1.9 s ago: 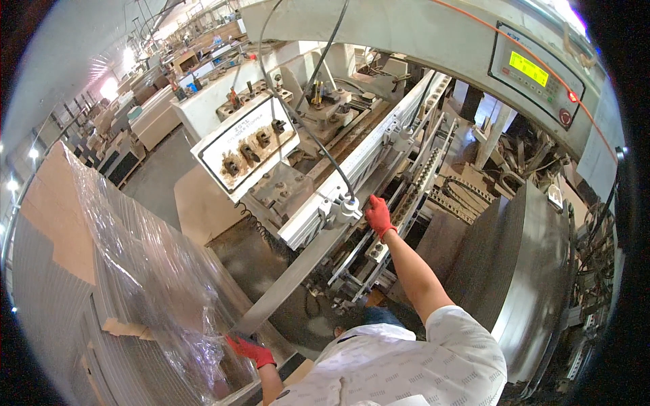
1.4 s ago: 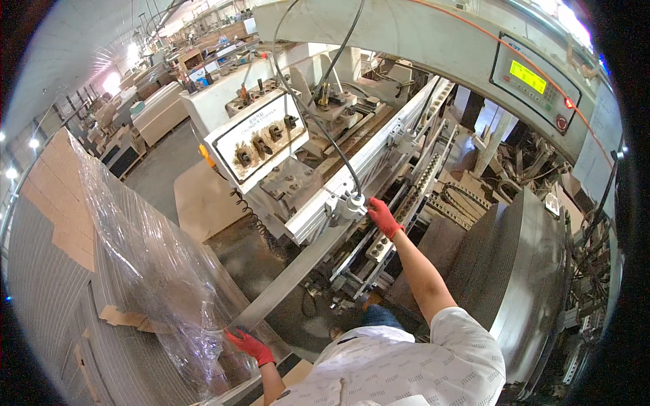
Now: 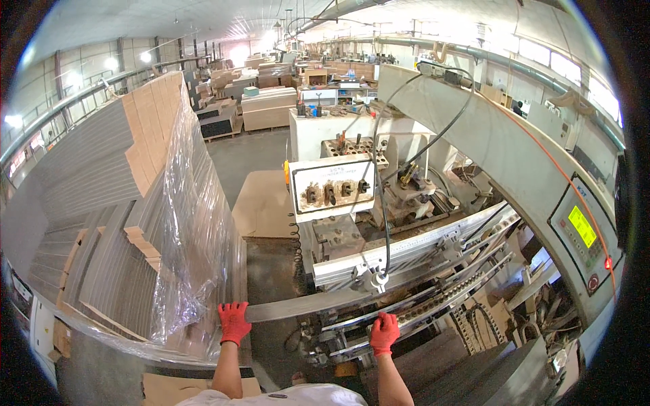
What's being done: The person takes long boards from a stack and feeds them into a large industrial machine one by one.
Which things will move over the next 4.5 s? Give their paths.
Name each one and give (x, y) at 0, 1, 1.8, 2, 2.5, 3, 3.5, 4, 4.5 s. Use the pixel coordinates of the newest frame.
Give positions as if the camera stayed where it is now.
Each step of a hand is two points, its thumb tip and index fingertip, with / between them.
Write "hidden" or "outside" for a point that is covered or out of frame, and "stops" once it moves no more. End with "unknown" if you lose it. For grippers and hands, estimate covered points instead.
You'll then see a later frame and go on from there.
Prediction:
long narrow grey board: (340, 297) (375, 303) (463, 381) (450, 391) hidden hidden hidden hidden hidden
long narrow grey board: hidden hidden hidden hidden hidden hidden (85, 190) (217, 257) (359, 327)
left hand: (249, 323)/(246, 305) (243, 341)/(246, 321) (351, 359)/(361, 338) (340, 353)/(345, 342) (321, 318)/(319, 305) (137, 149)/(115, 158) (120, 182)/(106, 166) (153, 244)/(170, 212) (212, 306)/(216, 293)
right hand: (380, 320)/(381, 316) (324, 333)/(324, 326) (448, 384)/(462, 389) (433, 402)/(444, 400) (375, 344)/(378, 335) (349, 331)/(350, 331) (347, 332)/(348, 330) (315, 333)/(325, 304) (405, 322)/(401, 319)

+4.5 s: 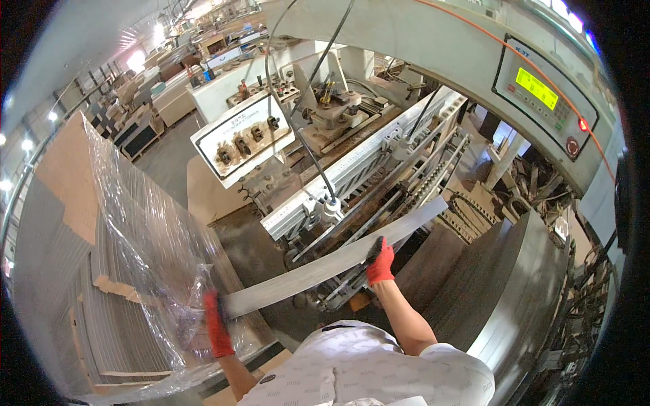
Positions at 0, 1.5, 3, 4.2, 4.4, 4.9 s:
long narrow grey board: (340, 261) (312, 240) (306, 245) (321, 233) (351, 248) (438, 259)
left hand: (200, 307)/(197, 293) (218, 315)/(210, 309) (237, 307)/(226, 293) (240, 317)/(230, 304) (255, 342)/(245, 327) (356, 335)/(357, 309)
right hand: (385, 237)/(380, 236) (358, 214)/(363, 204) (361, 233)/(362, 226) (330, 269)/(330, 260) (315, 293)/(324, 277) (430, 257)/(454, 257)

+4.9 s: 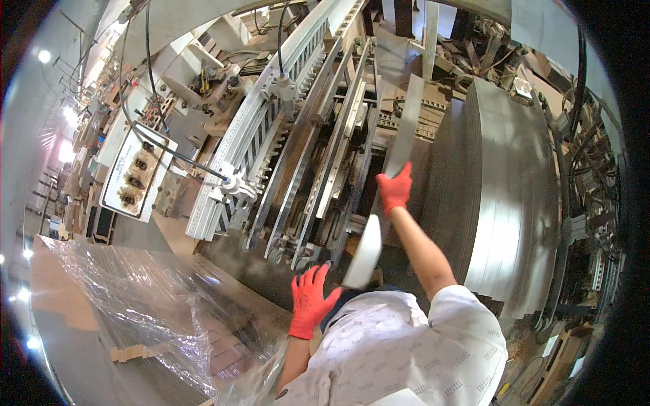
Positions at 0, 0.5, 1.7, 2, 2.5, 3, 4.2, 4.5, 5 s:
long narrow grey board: (391, 173) (438, 188) hidden hidden hidden hidden hidden hidden hidden
long narrow grey board: hidden hidden hidden (80, 355) (81, 368) (153, 331) (258, 222) stops
left hand: (339, 292)/(325, 265) (315, 310)/(301, 288) (70, 325)/(71, 344) (72, 328)/(72, 340) (95, 338)/(93, 334) (116, 357)/(106, 335) (230, 333)/(222, 331) (236, 329)/(225, 329) (238, 328)/(224, 329)
right hand: (381, 175)/(408, 163) (449, 197)/(452, 192) (291, 243)/(288, 241) (292, 243)/(289, 242) (286, 245)/(282, 243) (291, 216)/(287, 211) (286, 162)/(294, 157) (293, 161)/(294, 150) (295, 161)/(296, 150)

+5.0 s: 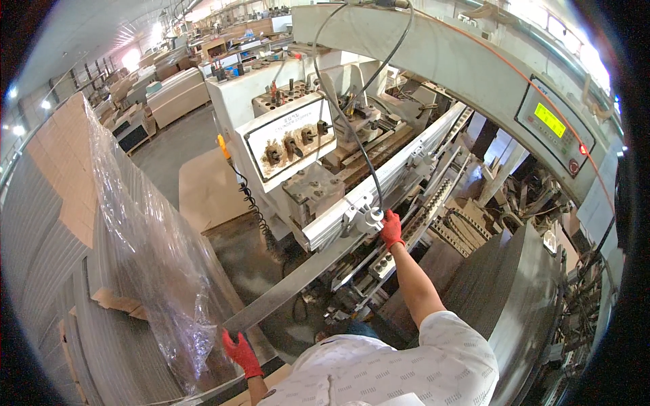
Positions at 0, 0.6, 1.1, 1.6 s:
left hand: (241, 336)/(224, 330) (262, 321)/(241, 305) stops
right hand: (381, 221)/(385, 212) (391, 232)/(390, 227) (403, 225)/(401, 227) (400, 227)/(398, 229)

